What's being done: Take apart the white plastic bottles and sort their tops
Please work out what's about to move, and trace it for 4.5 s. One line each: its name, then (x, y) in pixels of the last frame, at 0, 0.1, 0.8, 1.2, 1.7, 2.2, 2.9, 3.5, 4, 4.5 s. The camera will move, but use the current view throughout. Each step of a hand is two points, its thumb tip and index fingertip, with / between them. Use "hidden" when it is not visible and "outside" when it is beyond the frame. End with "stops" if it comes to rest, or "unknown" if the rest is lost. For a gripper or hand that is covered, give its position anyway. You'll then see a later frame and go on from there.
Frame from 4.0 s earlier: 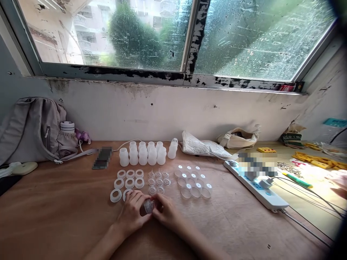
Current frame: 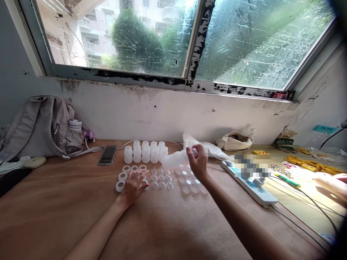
white plastic bottle: (172, 160) (163, 175) (153, 195) (148, 193) (143, 177) (141, 178) (141, 182) (152, 193) (154, 200) (147, 206)
clear bottle cap: (192, 153) (185, 168) (171, 192) (184, 184) (184, 179) (192, 184) (190, 195) stops
white screw ring: (185, 155) (179, 170) (168, 192) (164, 190) (148, 164) (142, 164) (142, 167) (160, 183) (163, 188) (158, 185)
clear silicone nipple: hidden hidden hidden (169, 189) (150, 160) (143, 160) (142, 162) (163, 181) (165, 185) (160, 181)
left hand: (148, 185)/(148, 173) (154, 196)/(149, 176) (157, 195)/(153, 196) (147, 181)/(150, 198) (142, 179)/(146, 176) (141, 176)/(144, 174) (141, 178)/(146, 174) (156, 199)/(154, 183) (158, 214)/(159, 206) (149, 209)/(158, 205)
right hand: (187, 148)/(190, 150) (181, 162)/(183, 165) (173, 181)/(178, 192) (189, 179)/(184, 184) (189, 172)/(186, 172) (189, 184)/(190, 179) (184, 186)/(186, 179) (154, 179)/(159, 184) (157, 185)/(163, 190) (157, 185)/(154, 181)

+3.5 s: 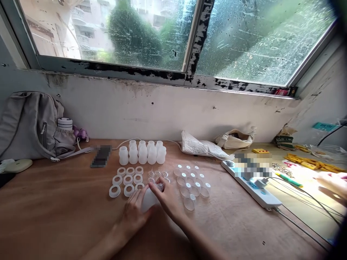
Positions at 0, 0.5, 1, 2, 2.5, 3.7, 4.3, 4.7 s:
white plastic bottle: (149, 199) (152, 207) (144, 214) (140, 202) (140, 203) (138, 184) (160, 160) (173, 149)
white screw ring: (158, 188) (160, 194) (155, 191) (151, 184) (152, 184) (146, 204) stops
clear silicone nipple: (160, 186) (163, 192) (158, 187) (154, 180) (155, 181) (146, 202) stops
left hand: (153, 206)/(151, 188) (155, 224)/(156, 214) (144, 220)/(155, 215) (142, 209)/(148, 203) (144, 206)/(150, 204) (138, 186)/(137, 176) (147, 203)/(145, 176) (146, 213)/(146, 198)
right hand: (151, 184)/(156, 189) (154, 191)/(160, 197) (154, 193)/(151, 187) (157, 182)/(155, 179) (153, 186)/(151, 183) (151, 192)/(151, 180) (168, 163)/(169, 162) (178, 145)/(177, 145)

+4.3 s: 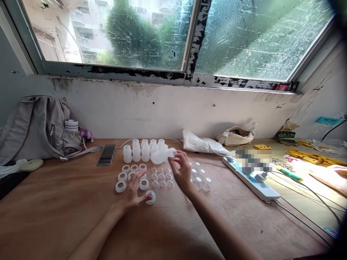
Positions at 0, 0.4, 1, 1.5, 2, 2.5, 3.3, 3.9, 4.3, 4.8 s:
white plastic bottle: (162, 156) (175, 146) (169, 147) stops
white screw ring: (150, 197) (150, 198) (151, 197) (151, 197) (150, 197) (148, 199) (153, 204) (151, 202) (149, 195) (116, 204)
clear silicone nipple: (150, 195) (150, 196) (151, 195) (151, 195) (151, 195) (149, 197) (156, 202) (162, 195) (158, 193) (157, 193)
left hand: (151, 195)/(148, 172) (150, 205)/(150, 192) (151, 204)/(150, 192) (152, 205)/(150, 193) (151, 204)/(151, 192) (152, 205)/(151, 194) (153, 207)/(155, 200) (153, 207)/(156, 195) (150, 200)/(155, 188) (119, 204)/(116, 186)
right hand: (170, 158)/(170, 158) (179, 142)/(178, 142) (171, 144)/(170, 143) (171, 145)/(170, 144) (171, 145)/(172, 141) (154, 208)/(151, 196) (161, 205)/(157, 202) (163, 199)/(160, 193) (159, 198)/(157, 191) (160, 196)/(158, 191)

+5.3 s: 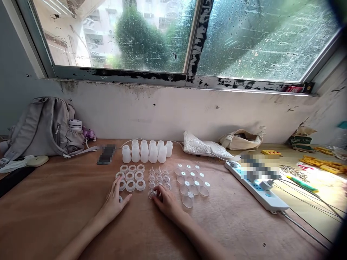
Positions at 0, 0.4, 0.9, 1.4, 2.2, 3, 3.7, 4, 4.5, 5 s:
white screw ring: (140, 185) (140, 185) (140, 185) (140, 185) (140, 185) (141, 186) (149, 190) (152, 193) stops
clear silicone nipple: (152, 194) (152, 195) (152, 195) (152, 194) (153, 195) (152, 194) (160, 186) (155, 191) (154, 191) (152, 193)
left hand: (128, 193)/(124, 176) (133, 188)/(130, 175) (127, 175)/(125, 169) (136, 193)/(139, 182) (140, 188)/(144, 186) (140, 191)/(141, 189) (152, 193)/(150, 182) (153, 198)/(154, 185) (153, 200)/(154, 185) (153, 201)/(154, 185)
right hand: (155, 196)/(154, 193) (155, 196)/(153, 192) (155, 196)/(153, 191) (156, 196)/(153, 191) (160, 193)/(157, 190) (157, 196)/(154, 191) (163, 189)/(161, 185) (158, 196)/(155, 191) (160, 193)/(158, 189) (155, 193)/(154, 189)

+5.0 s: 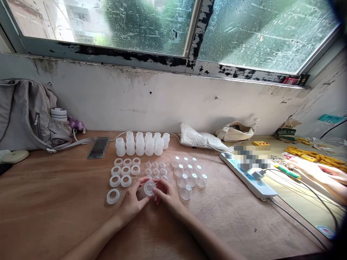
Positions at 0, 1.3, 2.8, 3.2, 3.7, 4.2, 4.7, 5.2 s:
white screw ring: (149, 188) (150, 192) stops
left hand: (150, 196)/(151, 180) (150, 186)/(149, 189) (150, 187)/(151, 187) (150, 187)/(150, 192) (150, 189)/(147, 194) (149, 187)/(149, 192) (150, 187)/(149, 189) (151, 189)/(148, 192)
right hand: (153, 188)/(151, 184) (151, 188)/(149, 186) (152, 187)/(148, 184) (151, 188)/(150, 188) (150, 189)/(150, 191) (152, 188)/(148, 187) stops

